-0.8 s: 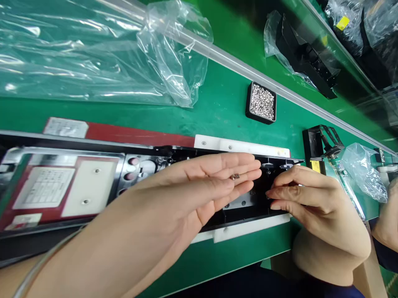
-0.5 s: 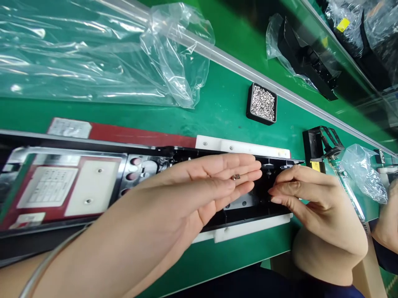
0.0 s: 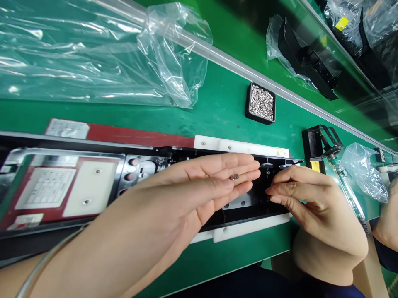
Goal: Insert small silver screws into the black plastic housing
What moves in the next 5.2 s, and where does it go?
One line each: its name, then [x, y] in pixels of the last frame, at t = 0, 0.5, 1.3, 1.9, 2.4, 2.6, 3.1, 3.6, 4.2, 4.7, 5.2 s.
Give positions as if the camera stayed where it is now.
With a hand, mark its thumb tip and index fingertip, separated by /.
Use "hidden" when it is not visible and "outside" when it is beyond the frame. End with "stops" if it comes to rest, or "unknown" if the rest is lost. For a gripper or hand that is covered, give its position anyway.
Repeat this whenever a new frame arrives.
small silver screws (handful): [234, 177] [235, 179] hidden hidden [186, 151] [187, 157] [197, 175] [193, 168] [189, 162] hidden hidden
small silver screw: [268, 196] [222, 206] [222, 206] [222, 206] [222, 206] [222, 206] hidden hidden hidden hidden hidden
left hand: [227, 177]/[237, 160] [233, 173]/[243, 159] [233, 170]/[258, 161] [191, 128]/[214, 112] [192, 129]/[215, 117] [191, 130]/[219, 119] [218, 137]/[260, 142] [224, 154]/[250, 142] [198, 131]/[225, 123] unknown
right hand: [277, 193]/[270, 197] [281, 186]/[276, 187] [253, 184]/[238, 181] [236, 175]/[228, 175] [232, 174]/[225, 175] [243, 176]/[236, 168] [229, 174]/[221, 169] [234, 173]/[229, 170] [242, 210]/[222, 211] [229, 205]/[212, 199] [299, 197]/[294, 183]

